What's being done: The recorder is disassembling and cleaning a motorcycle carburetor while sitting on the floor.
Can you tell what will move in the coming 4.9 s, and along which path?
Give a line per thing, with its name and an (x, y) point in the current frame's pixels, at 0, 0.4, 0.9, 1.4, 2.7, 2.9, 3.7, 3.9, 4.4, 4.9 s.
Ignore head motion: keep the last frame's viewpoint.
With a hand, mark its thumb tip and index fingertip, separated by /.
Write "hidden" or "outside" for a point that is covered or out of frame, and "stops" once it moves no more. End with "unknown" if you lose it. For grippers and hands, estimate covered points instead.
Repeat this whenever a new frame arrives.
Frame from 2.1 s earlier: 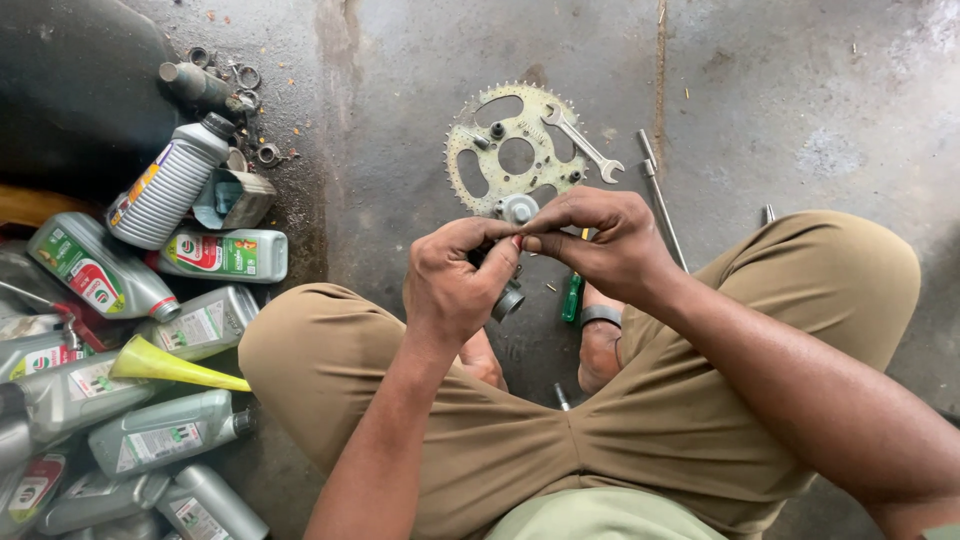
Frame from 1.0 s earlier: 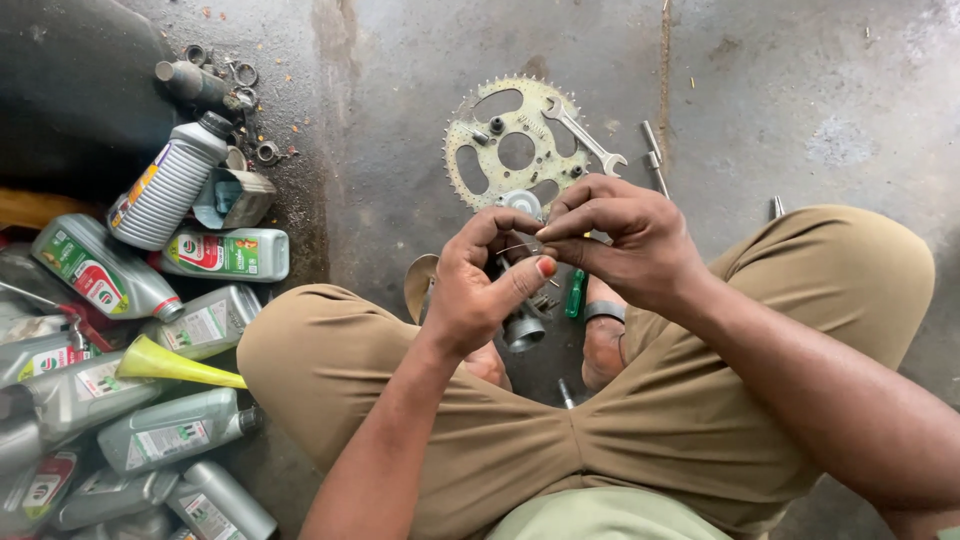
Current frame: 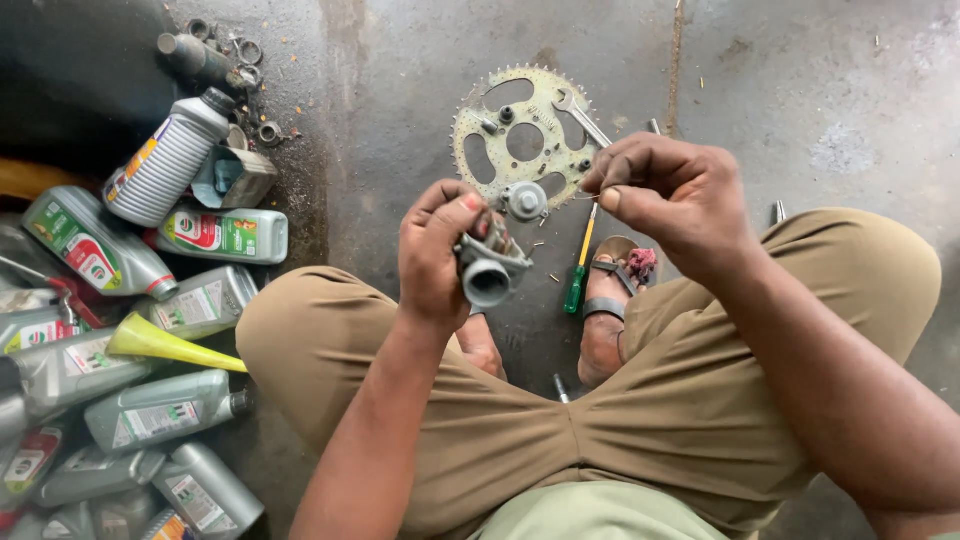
grey metal carburetor body: (487, 261) (478, 216) (485, 228) (493, 232) (500, 229) stops
thin cleaning wire: (590, 197) (586, 184) (575, 216) (569, 222) (555, 216) (553, 217) stops
left hand: (475, 204)/(486, 210) (455, 188)/(487, 168) (435, 174)/(508, 187) (448, 177)/(522, 194) (458, 170)/(527, 198) (458, 171)/(530, 201) (463, 170)/(533, 197) (462, 170)/(532, 197) stops
right hand: (607, 195)/(605, 189) (605, 184)/(605, 175) (596, 208)/(590, 213) (592, 214)/(587, 220) (571, 213)/(572, 212) (568, 213)/(569, 210) (553, 217)/(558, 210) (554, 217)/(556, 208) (567, 213)/(566, 212) (558, 217)/(559, 214)

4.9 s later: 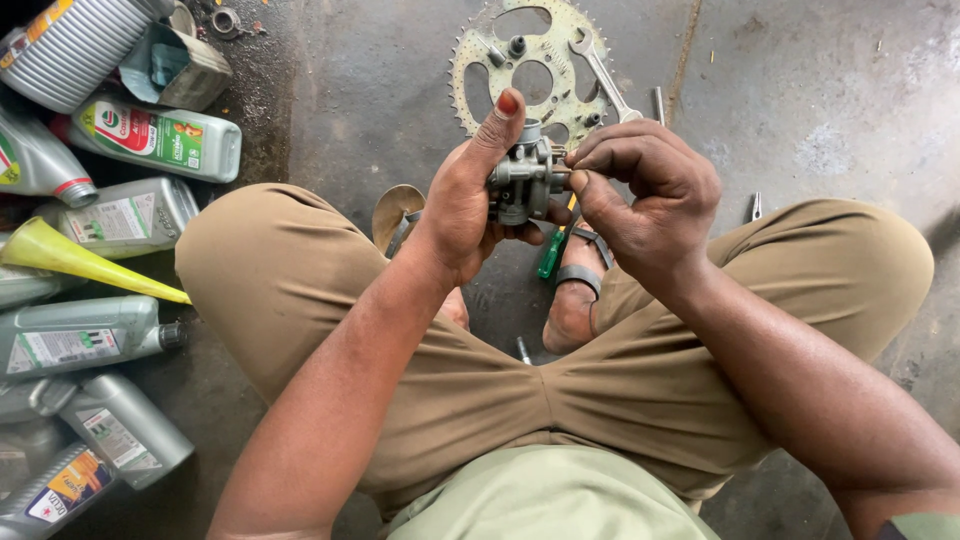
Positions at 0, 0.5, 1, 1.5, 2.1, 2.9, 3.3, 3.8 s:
grey metal carburetor body: (523, 177) (523, 176) (550, 178) (559, 189) (558, 185) (553, 182) (550, 182) (548, 176)
left hand: (493, 101)/(551, 156) (488, 92)/(552, 144) (532, 136)/(544, 158) (579, 160)/(542, 187) (571, 156)/(542, 184) (560, 152)/(539, 185) (555, 150)/(538, 181) (550, 138)/(539, 177)
right hand: (581, 174)/(584, 170) (578, 170)/(575, 153) (603, 144)/(590, 141) (593, 150)/(570, 152) (594, 150)/(569, 152) (592, 152)/(567, 151) stops

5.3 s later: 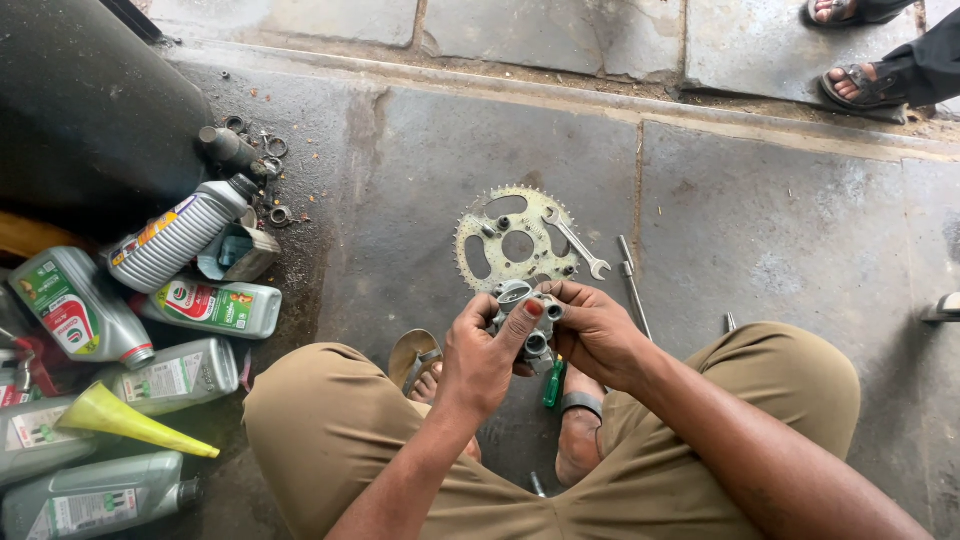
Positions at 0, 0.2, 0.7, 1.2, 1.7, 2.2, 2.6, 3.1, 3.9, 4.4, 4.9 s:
grey metal carburetor body: (530, 324) (529, 325) (528, 323) (529, 324) (529, 325) (529, 325) (523, 321) (621, 480) (523, 293) (550, 393) (597, 429)
left hand: (534, 306)/(520, 323) (533, 305)/(518, 324) (533, 304)/(519, 322) (532, 305)/(521, 322) (532, 303)/(521, 321) (531, 305)/(523, 319) (531, 309)/(514, 325) (582, 376)/(559, 366) (497, 260)/(512, 267) (534, 312)/(507, 332) (557, 333)/(536, 346)
right hand: (545, 298)/(534, 297) (544, 298)/(533, 298) (546, 299)/(533, 297) (544, 301)/(531, 297) (548, 298)/(536, 296) (548, 299)/(535, 292) (607, 259)/(596, 263) (614, 251)/(603, 255) (605, 261)/(595, 264) stops

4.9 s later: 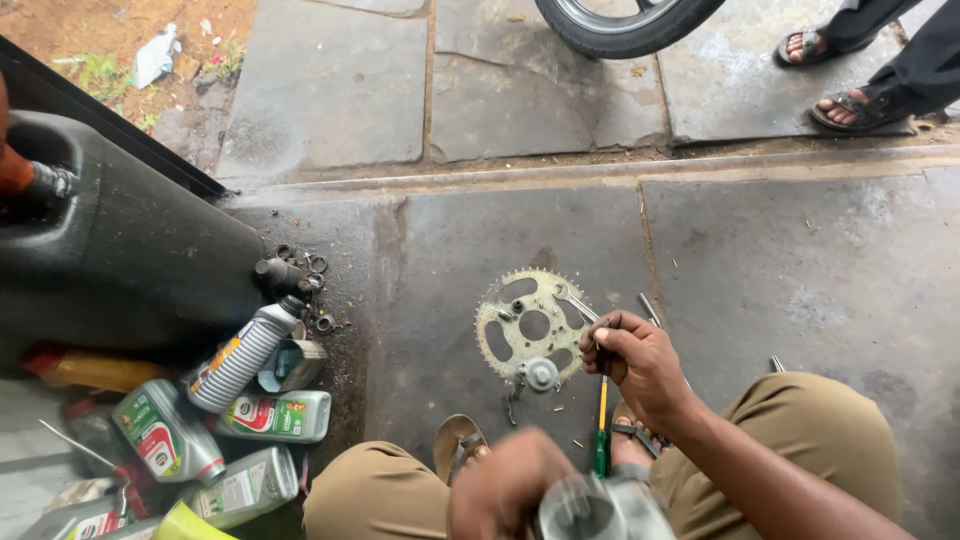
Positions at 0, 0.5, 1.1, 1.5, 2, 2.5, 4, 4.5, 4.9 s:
grey metal carburetor body: (600, 513) (520, 366) (541, 408) (533, 382) (542, 381) (529, 377) (544, 384) (531, 383) (534, 383)
thin cleaning wire: (597, 342) (600, 341) (574, 345) (560, 350) (561, 348) (555, 355) hidden (568, 361) (573, 368)
left hand: (544, 426)/(537, 437) (519, 350)/(514, 360) (542, 369)/(548, 360) (542, 360)/(543, 360) (555, 357)/(549, 346) (535, 354)/(536, 356) (558, 363)/(559, 357) (554, 365)/(551, 366) (555, 370)/(551, 366)
right hand: (603, 331)/(595, 334) (610, 331)/(602, 332) (587, 339)/(577, 332) (574, 351)/(568, 334) (576, 347)/(567, 338) (574, 351)/(566, 342) (572, 348)/(559, 345) (575, 356)/(567, 329) (570, 365)/(560, 349)

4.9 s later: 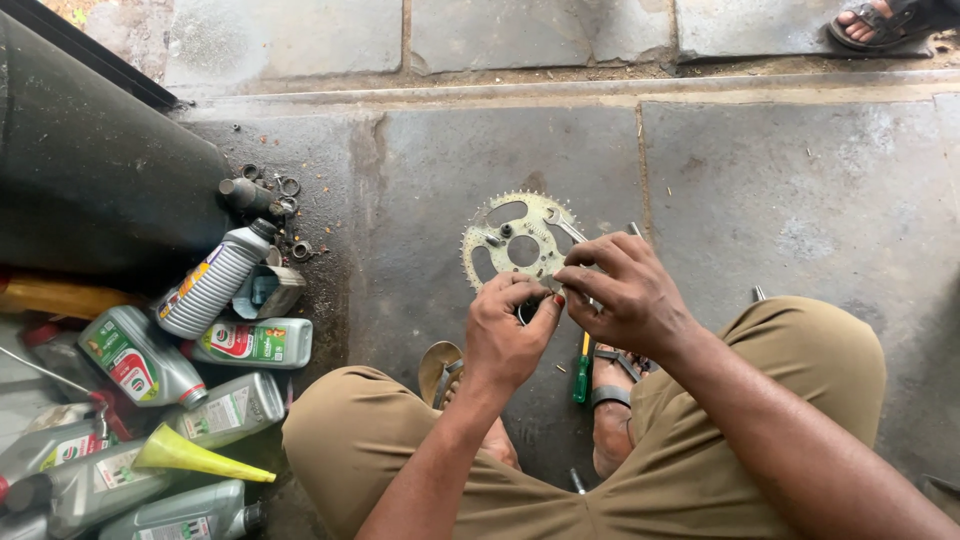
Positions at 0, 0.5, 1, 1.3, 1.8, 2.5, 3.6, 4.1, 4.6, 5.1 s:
grey metal carburetor body: (530, 312) (529, 315) (539, 332) (542, 348) (537, 325) (516, 293) (520, 286) (518, 290) (527, 296) (533, 302)
thin cleaning wire: (573, 297) (594, 262) (569, 289) (574, 302) (576, 265) (574, 265) (578, 279) (574, 273) (569, 280) (569, 295)
left hand: (553, 298)/(548, 295) (557, 300)/(554, 302) (547, 298)/(558, 295) (554, 311)/(568, 310) (523, 277)/(551, 284) (490, 260)/(505, 265) (489, 266)/(502, 251) (494, 264)/(508, 260) (503, 267)/(516, 263) (509, 269)/(530, 267)
right hand: (569, 294)/(560, 277) (605, 254)/(602, 251) (573, 267)/(554, 275) (573, 283)/(532, 282) (593, 254)/(581, 253) (591, 257)/(581, 250) (597, 282)/(589, 270) (592, 273)/(587, 262) (582, 281)/(575, 271) (585, 293)/(579, 295)

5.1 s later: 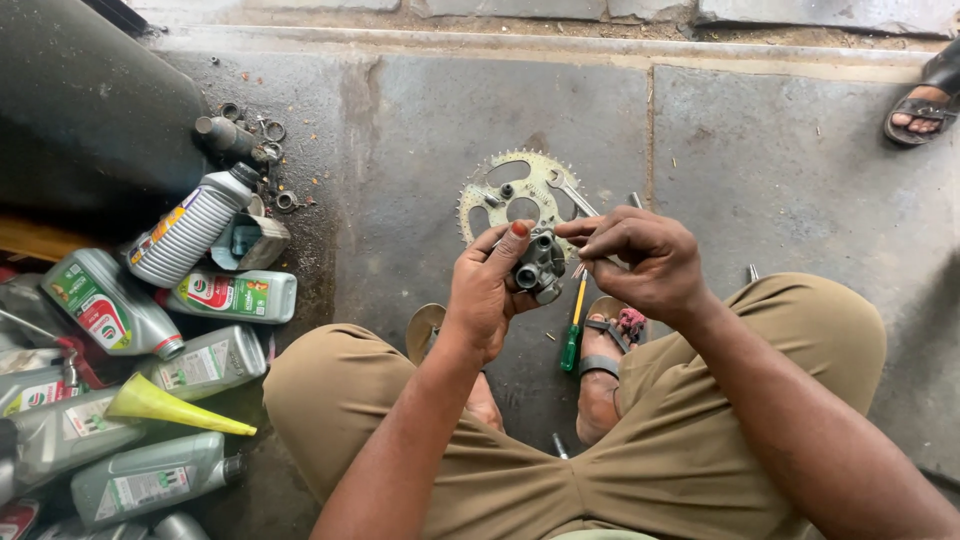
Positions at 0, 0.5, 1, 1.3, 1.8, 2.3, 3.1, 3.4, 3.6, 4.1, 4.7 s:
thin cleaning wire: (578, 260) (572, 263) (569, 268) (568, 273) (576, 266) (575, 269) (575, 269) (581, 268) (583, 269) (580, 271) (606, 236)
left hand: (516, 228)/(536, 227) (522, 232)/(537, 233) (521, 233)/(538, 233) (533, 238)/(543, 237) (526, 243)/(542, 236) (530, 244)/(543, 236) (539, 244)/(546, 240) (540, 242)/(543, 241) (537, 242)/(541, 239) (536, 242)/(539, 239) (500, 231)/(523, 237)
right hand: (594, 259)/(589, 260) (595, 267)/(585, 263) (588, 274)/(582, 267) (580, 280)/(573, 265) (591, 268)/(583, 256) (588, 270)/(580, 262) (589, 264)/(581, 258) (589, 265)/(583, 258) (592, 264)/(585, 259) (591, 265)/(582, 259) (614, 236)/(613, 226)

